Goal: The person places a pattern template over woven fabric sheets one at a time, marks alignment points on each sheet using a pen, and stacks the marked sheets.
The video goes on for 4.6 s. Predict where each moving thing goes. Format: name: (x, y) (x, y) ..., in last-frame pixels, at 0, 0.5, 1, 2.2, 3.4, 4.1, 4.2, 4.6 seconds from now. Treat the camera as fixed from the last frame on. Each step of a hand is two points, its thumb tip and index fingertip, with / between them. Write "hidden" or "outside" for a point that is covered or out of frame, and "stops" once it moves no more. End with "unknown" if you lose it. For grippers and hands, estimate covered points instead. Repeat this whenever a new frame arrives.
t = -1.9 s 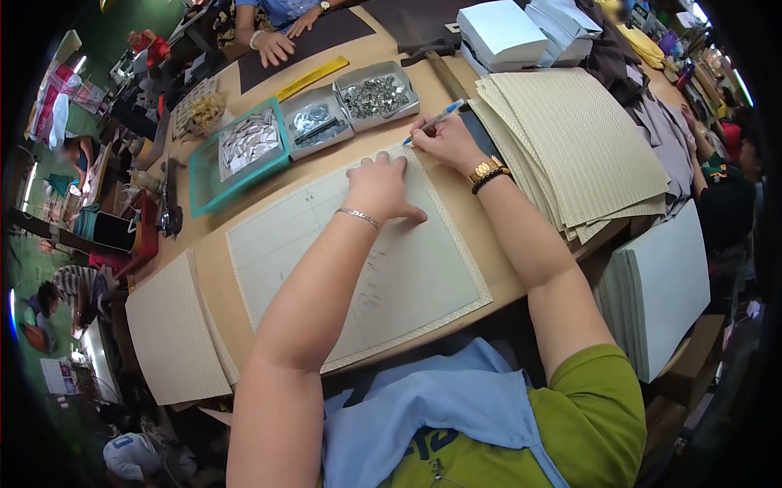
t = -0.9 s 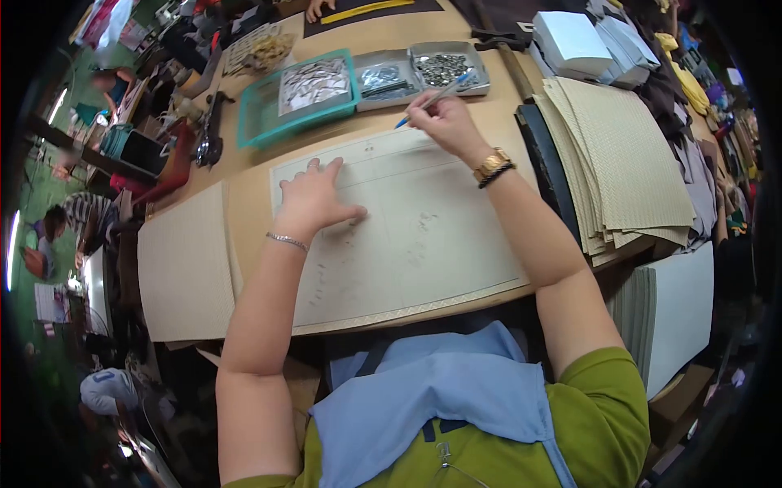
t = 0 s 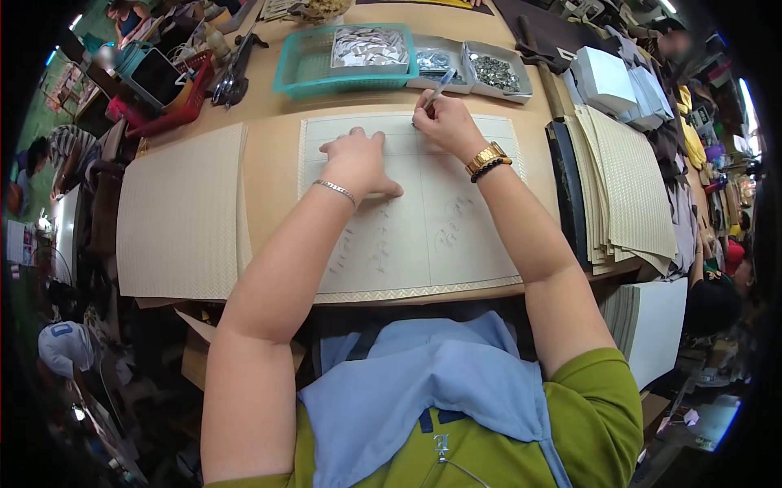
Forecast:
blue ballpoint pen: (434, 95) (439, 99) (440, 98) (367, 283) (567, 276) (481, 284) stops
right hand: (417, 112)/(421, 116) (425, 104)/(428, 116) (424, 112)/(428, 115) (349, 296)/(341, 292) (547, 275)/(548, 274) (456, 294)/(457, 291) stops

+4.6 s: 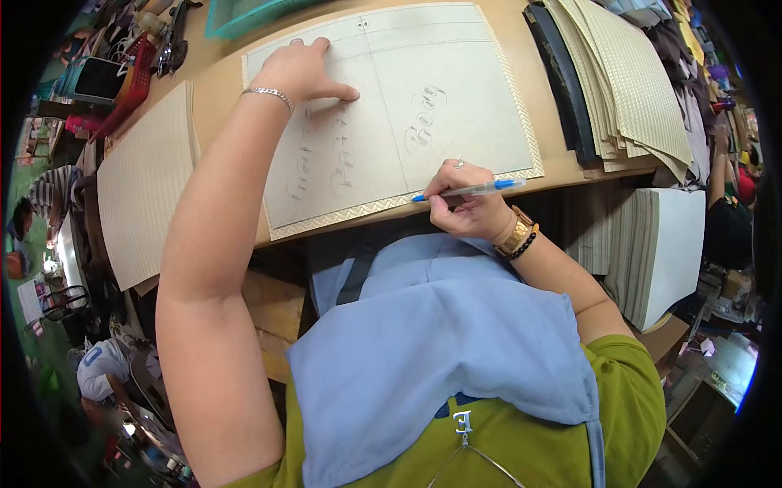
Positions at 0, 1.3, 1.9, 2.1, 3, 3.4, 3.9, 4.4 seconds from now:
blue ballpoint pen: (467, 190) (517, 123) (517, 84) hidden (656, 103) (664, 100) (659, 112) (635, 140)
gray cardboard pattern template: (387, 116) (372, 104) (234, 89) (241, 94) (267, 87) (282, 77) (313, 86) (413, 33)
cream woven fabric sheet: (390, 118) (390, 118) (414, 130) (615, 79) (635, 75) (650, 69) (634, 73) (634, 73)
cream woven fabric sheet: (144, 185) (144, 185) (144, 185) (144, 185) (144, 185) (144, 185) (144, 185) (135, 201)
left hand: (348, 98)/(320, 48) (235, 124)/(232, 108) (122, 217)/(133, 184) (127, 215)/(139, 182) (123, 208)/(139, 170) (121, 206)/(138, 164) (137, 197)/(158, 155) (202, 187)/(164, 184)
right hand: (435, 198)/(436, 198) (501, 118)/(509, 103) (499, 82)/(504, 72) unknown

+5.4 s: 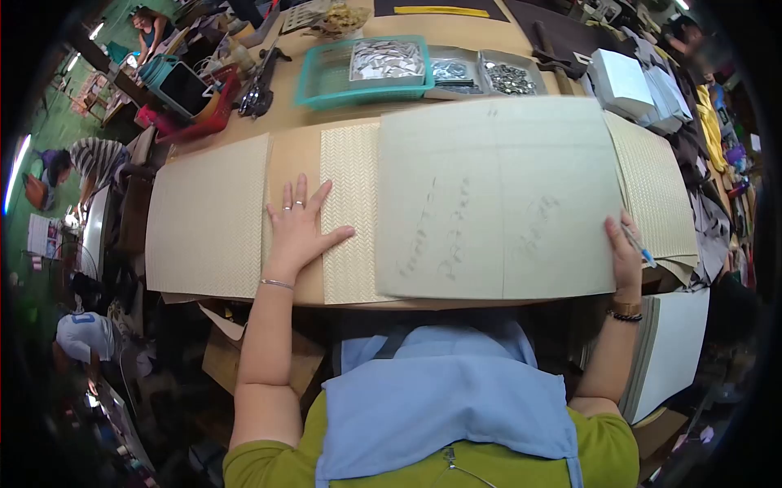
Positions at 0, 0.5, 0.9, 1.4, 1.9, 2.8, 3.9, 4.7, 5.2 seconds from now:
blue ballpoint pen: (635, 244) (555, 222) (555, 220) (563, 205) (534, 159) stops
gray cardboard pattern template: (501, 201) (439, 204) (433, 206) (430, 214) (425, 215) (426, 215) (429, 219) (433, 213) (433, 213)
left hand: (353, 233)/(326, 184) (336, 208)/(317, 178) (337, 210)/(316, 176) (337, 215)/(317, 178) (333, 216)/(318, 176) unknown
right hand: (610, 218)/(602, 205) (532, 210)/(544, 186) (530, 211)/(540, 187) (537, 204)/(547, 189) (511, 163)/(524, 141) stops

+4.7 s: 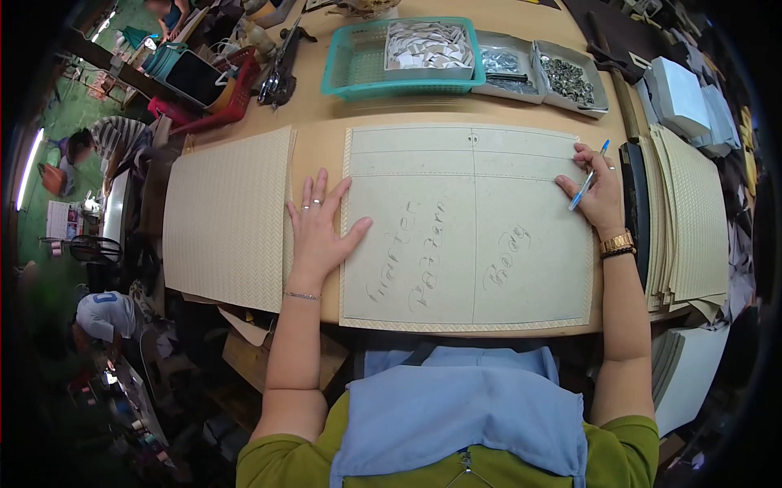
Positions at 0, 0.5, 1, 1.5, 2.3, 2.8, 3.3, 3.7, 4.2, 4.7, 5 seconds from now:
blue ballpoint pen: (589, 176) (588, 176) (559, 116) (368, 102) (387, 95) (627, 132) (611, 135) (612, 138) (621, 132) (506, 108) (498, 110)
left hand: (368, 223)/(347, 181) (436, 222)/(425, 165) (437, 222)/(424, 167) (439, 224)/(412, 165) (437, 223)/(415, 166) (528, 211)/(522, 151) (570, 222)/(569, 158) (569, 222)/(570, 158) (555, 212)/(554, 147) (431, 233)/(420, 162) (431, 231)/(420, 163)
right hand: (560, 181)/(577, 158) (560, 183)/(581, 159) (554, 96)/(527, 93) (350, 120)/(358, 118) (364, 112)/(370, 110) (604, 125)/(602, 125) (591, 135)/(590, 135) (593, 138)/(592, 140) (598, 123)/(595, 119) (482, 125)/(487, 126) (477, 131)/(481, 130)

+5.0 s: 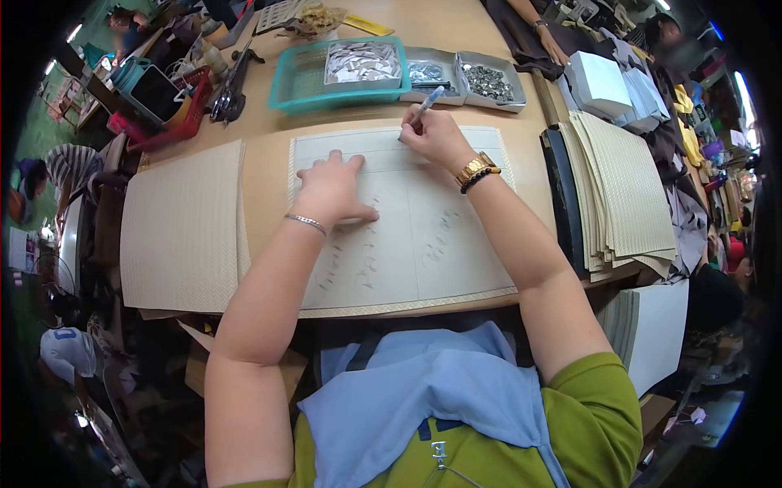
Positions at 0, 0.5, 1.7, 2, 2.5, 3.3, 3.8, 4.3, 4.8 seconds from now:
blue ballpoint pen: (422, 111) (423, 112) (430, 116) (398, 213) (346, 303) (549, 275) (557, 285) (538, 285) (470, 299)
right hand: (404, 130)/(408, 130) (404, 129)/(408, 131) (411, 125)/(413, 126) (368, 230)/(368, 230) (331, 314)/(324, 309) (523, 280)/(524, 279) (536, 286)/(538, 286) (507, 289)/(507, 287) (443, 304)/(443, 304)

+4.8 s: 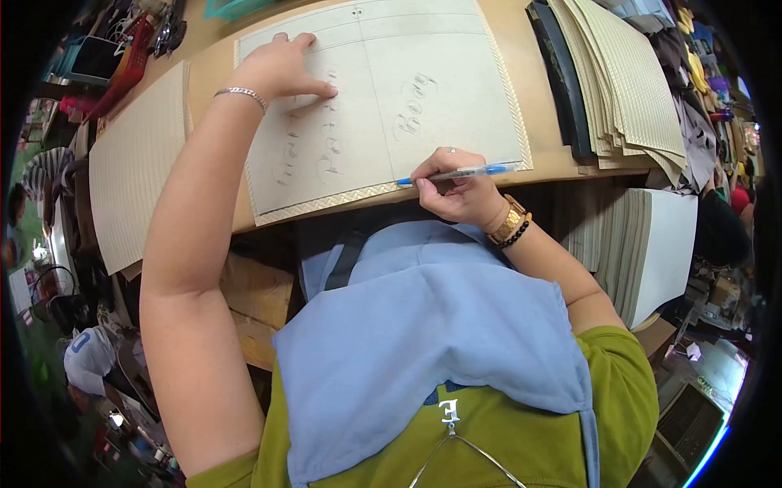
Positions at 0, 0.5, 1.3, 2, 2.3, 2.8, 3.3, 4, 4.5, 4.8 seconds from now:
blue ballpoint pen: (456, 174) (455, 176) (515, 125) (524, 105) (525, 75) (673, 99) (649, 116) (676, 143) (700, 162) (648, 120)
gray cardboard pattern template: (379, 104) (379, 104) (373, 95) (320, 98) (241, 65) (288, 56) (304, 65) outside outside (475, 57)
cream woven fabric sheet: (380, 106) (380, 106) (380, 106) (422, 87) (411, 115) (640, 73) stops
cream woven fabric sheet: (134, 171) (134, 171) (134, 171) (134, 171) (134, 171) (134, 171) (134, 171) (130, 186) (322, 107) (336, 92)
left hand: (325, 95)/(307, 38) (324, 96)/(309, 38) (285, 124)/(250, 95) (166, 172)/(169, 143) (124, 199)/(131, 166) (143, 177)/(156, 143) (160, 160)/(173, 126) (196, 161)/(175, 157) (292, 127)/(263, 79) (303, 69)/(282, 47)
right hand: (423, 183)/(423, 183) (424, 183)/(423, 184) (499, 128)/(511, 103) (506, 101)/(520, 89) (519, 82)/(516, 76) (671, 90)/(676, 93) (631, 100)/(650, 97) (652, 89)/(636, 66) (693, 111)/(679, 88) (615, 82)/(603, 72)

